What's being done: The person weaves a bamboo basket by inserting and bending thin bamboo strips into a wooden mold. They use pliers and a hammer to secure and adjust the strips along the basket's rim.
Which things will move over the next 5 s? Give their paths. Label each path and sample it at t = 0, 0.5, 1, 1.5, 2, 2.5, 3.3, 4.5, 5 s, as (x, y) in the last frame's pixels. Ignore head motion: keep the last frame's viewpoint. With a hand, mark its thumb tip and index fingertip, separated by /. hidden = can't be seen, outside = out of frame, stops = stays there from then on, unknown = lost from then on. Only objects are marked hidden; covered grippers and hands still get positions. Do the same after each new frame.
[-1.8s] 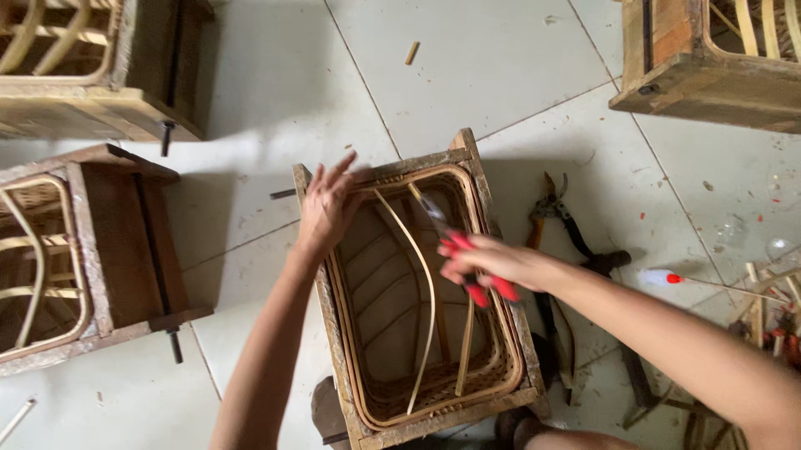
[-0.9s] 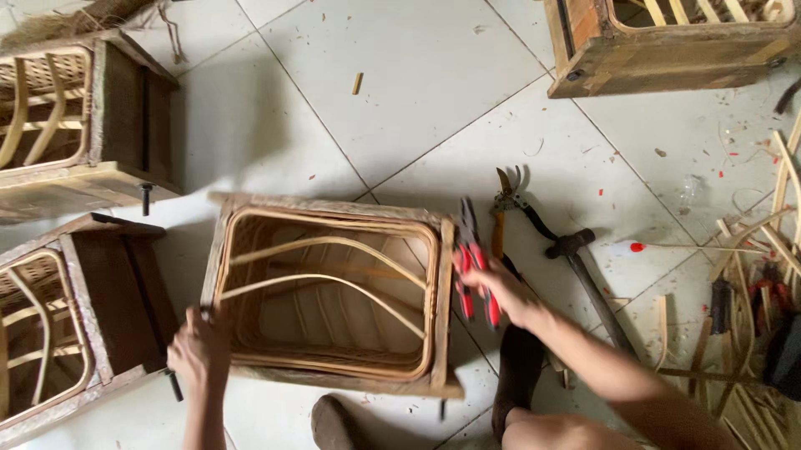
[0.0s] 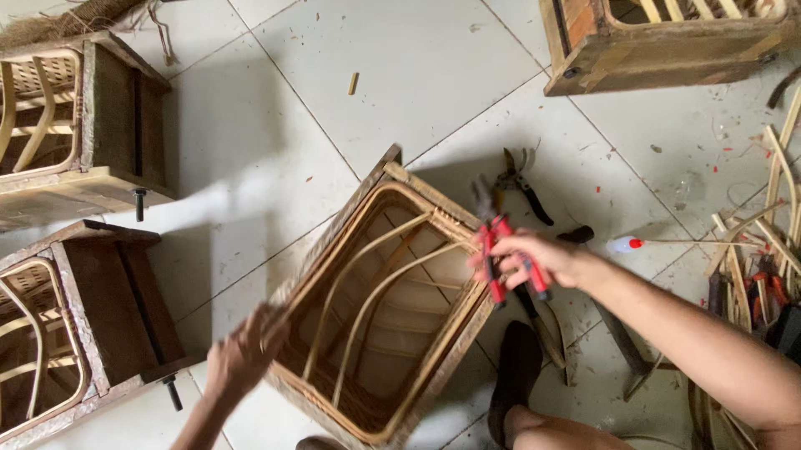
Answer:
wooden mold with woven basket: (382, 312) (403, 329) stops
red-handled pliers: (501, 241) (416, 265) (426, 276) (422, 275) (420, 270) (418, 271) (418, 268) (416, 253) (416, 252)
left hand: (285, 333)/(278, 309) (361, 234)/(367, 207) (365, 233)/(369, 212) (371, 228)/(370, 217) (371, 233)/(373, 217) (372, 232)/(373, 217) (372, 232)/(374, 216) (364, 245)/(363, 227) (365, 245)/(363, 226)
right hand: (491, 248)/(469, 241) (412, 270)/(414, 276) (428, 291)/(435, 284) (415, 279)/(428, 278) (405, 269)/(415, 280) (397, 263)/(412, 278) (404, 269)/(407, 278) (409, 263)/(417, 276) (410, 261)/(420, 272)

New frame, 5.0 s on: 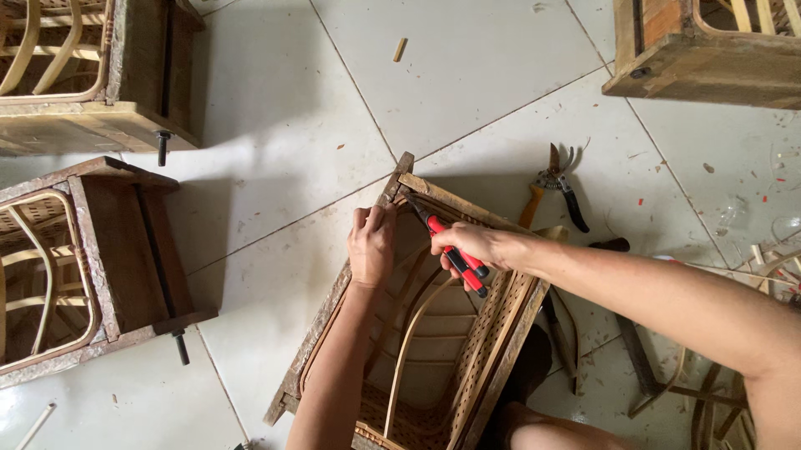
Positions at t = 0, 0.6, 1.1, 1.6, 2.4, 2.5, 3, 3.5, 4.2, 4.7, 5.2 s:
red-handled pliers: (444, 240) (441, 241) (446, 238) (449, 261) (453, 259) (453, 259) (444, 249) (448, 246) (445, 239) (581, 316) (555, 307)
left hand: (391, 225)/(392, 205) (383, 234)/(390, 210) (386, 231)/(391, 208) (406, 207)/(414, 191) (409, 210)/(415, 199) (408, 209)/(415, 197) (387, 219)/(397, 200) (392, 218)/(398, 202) (387, 228)/(393, 209) (349, 309)/(337, 264) (336, 320)/(323, 278)
right hand: (437, 248)/(445, 260) (438, 256)/(448, 259) (439, 247)/(453, 255) (439, 265)/(444, 272) (441, 257)/(437, 264) (442, 257)/(437, 264) (432, 251)/(435, 263) (438, 251)/(444, 265) (437, 249)/(450, 255) (571, 326)/(549, 287) (547, 321)/(535, 291)

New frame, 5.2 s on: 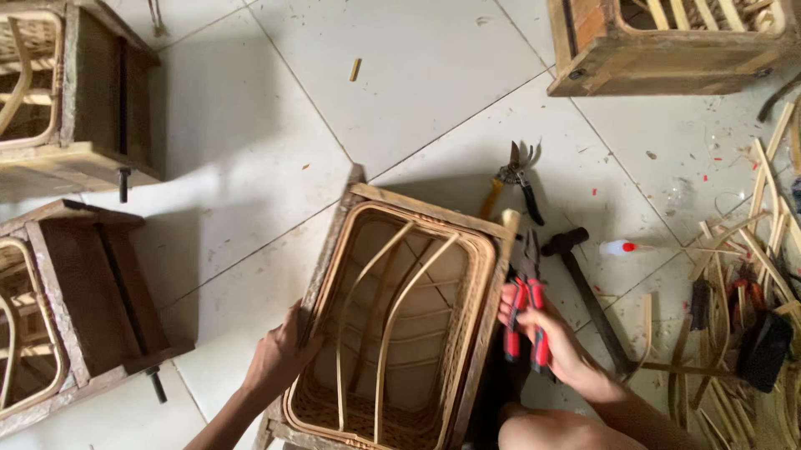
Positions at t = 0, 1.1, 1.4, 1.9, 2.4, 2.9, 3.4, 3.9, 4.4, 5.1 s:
wooden mold with woven basket: (394, 328) (392, 303) (391, 303) (388, 303) (393, 302) (389, 303) (370, 296) (366, 285) (349, 287) (373, 258)
red-handled pliers: (527, 300) (394, 237) (391, 228) (391, 223) (392, 239) (409, 233) (577, 311) (562, 338) (573, 346) (573, 346)
knife with wooden handle: (515, 338) (515, 338) (515, 338) (515, 338) (515, 338) (515, 338) (515, 338) (515, 338) (515, 338) (552, 306)
left hand: (317, 338)/(301, 298) (340, 202)/(342, 179) (340, 201)/(344, 184) (342, 202)/(344, 187) (336, 193)/(341, 193) (365, 188)/(378, 169) (330, 331)/(344, 320) (307, 375)/(338, 346) (311, 382)/(319, 344) (419, 352)/(402, 325)
right hand: (520, 314)/(507, 287) (391, 243)/(396, 250) (389, 234)/(400, 238) (383, 225)/(391, 236) (384, 238)/(394, 242) (411, 237)/(398, 240) (560, 324)/(568, 300) (543, 343)/(560, 324) (476, 331)/(469, 318) (514, 297)/(523, 282)

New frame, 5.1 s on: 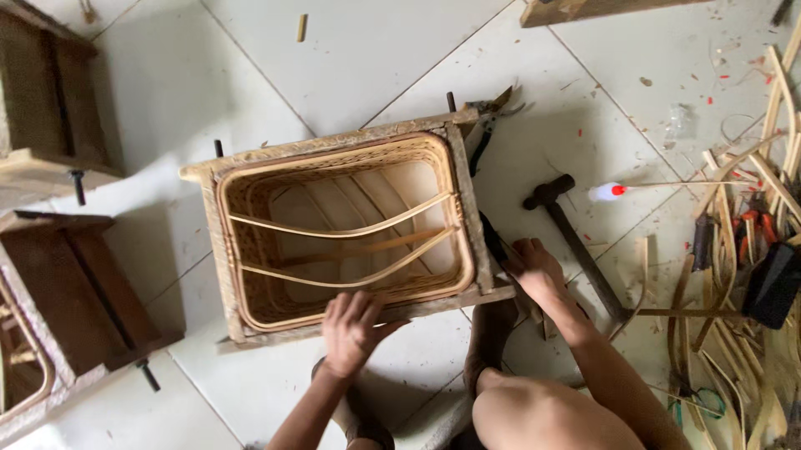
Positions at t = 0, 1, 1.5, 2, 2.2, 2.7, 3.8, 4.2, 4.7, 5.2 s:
wooden mold with woven basket: (344, 233) (355, 240) (358, 246) (360, 247) (359, 249) (359, 249) (360, 248) (365, 243) (373, 239) (374, 241)
knife with wooden handle: (516, 269) (568, 255) (479, 113) (449, 85) (445, 86) (444, 87) (481, 110) (401, 214) stops
left hand: (403, 322)/(382, 297) (329, 175)/(334, 159) (336, 182)/(349, 170) (337, 181)/(350, 173) (335, 182)/(350, 172) (366, 173)/(349, 139) (369, 171)/(341, 141) (300, 179)/(320, 186) (314, 161)/(327, 167) (314, 167)/(327, 172)
right hand: (503, 255)/(511, 239) (554, 234)/(558, 225) (428, 143)/(417, 135) (400, 142)/(414, 136) (395, 144)/(414, 135) (396, 144)/(403, 138) (423, 138)/(435, 136) (366, 172)/(368, 190) (377, 155)/(373, 169) (378, 162)/(374, 173)

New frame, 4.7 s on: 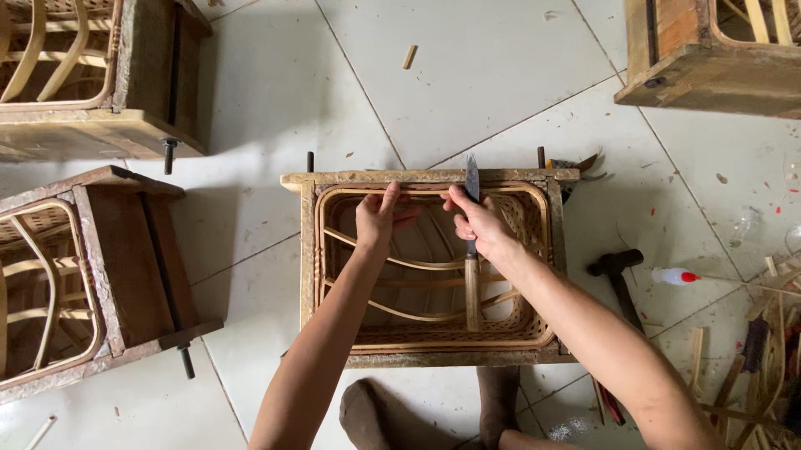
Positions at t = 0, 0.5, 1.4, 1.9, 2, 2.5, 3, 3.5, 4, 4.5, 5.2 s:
wooden mold with woven basket: (432, 269) (431, 270) (432, 265) (429, 262) (428, 262) (427, 259) (422, 261) (438, 257) (441, 255) (441, 257) (430, 254)
knife with wooden handle: (472, 247) (471, 252) (532, 300) (568, 365) (570, 361) (549, 395) (546, 401) (493, 380) (494, 350) (482, 392) (473, 398)
left hand: (395, 181)/(401, 189) (392, 187)/(400, 193) (410, 248)/(426, 223) (427, 346)/(428, 331) (427, 347)/(428, 332) (426, 337)/(428, 326) (427, 355)/(425, 333) (354, 366)/(351, 341) (354, 360)/(357, 337) (354, 358)/(358, 330) (356, 358)/(348, 331)
right hand: (453, 188)/(442, 200) (452, 195)/(442, 204) (498, 244)/(466, 258) (482, 357)/(470, 341) (472, 354)/(462, 337) (472, 370)/(461, 331) (470, 378)/(460, 341) (415, 367)/(391, 335) (410, 350)/(390, 326) (410, 366)/(396, 329) (399, 377)/(397, 325)

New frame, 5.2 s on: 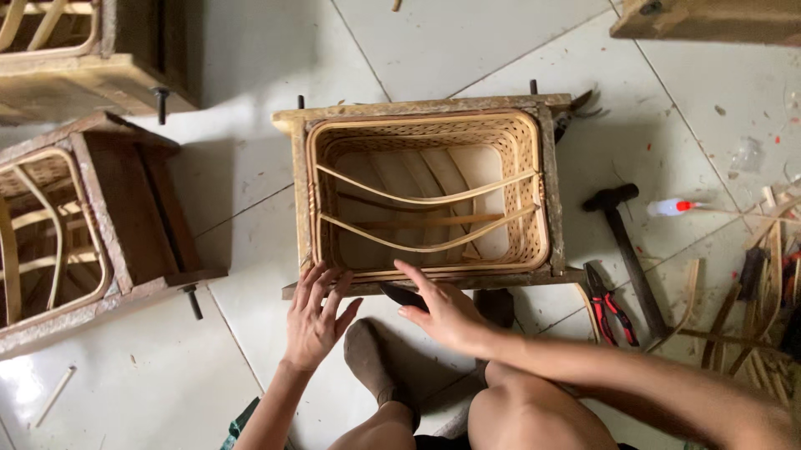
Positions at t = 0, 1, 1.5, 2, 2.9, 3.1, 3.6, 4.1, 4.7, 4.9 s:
wooden mold with woven basket: (425, 195) (376, 208) (392, 222) (407, 227) (414, 220) (415, 222) (424, 217) stops
knife with wooden handle: (469, 323) (577, 368) (566, 358) stops
thin curved bamboo strip: (587, 304) (591, 313) (592, 317) (569, 191) (497, 220) (495, 224) (508, 202) stops
left hand: (357, 299)/(348, 271) (423, 308)/(412, 285) (460, 316)/(447, 289) (466, 318)/(461, 290) (417, 207)/(431, 200) (434, 157)/(429, 145) (477, 193)/(482, 188) stops
right hand: (398, 311)/(394, 262) (553, 329)/(557, 315) (553, 259)/(554, 251) (553, 137)/(535, 138) (466, 158)/(463, 160) (471, 176)/(471, 155) (497, 140)/(482, 157) stops

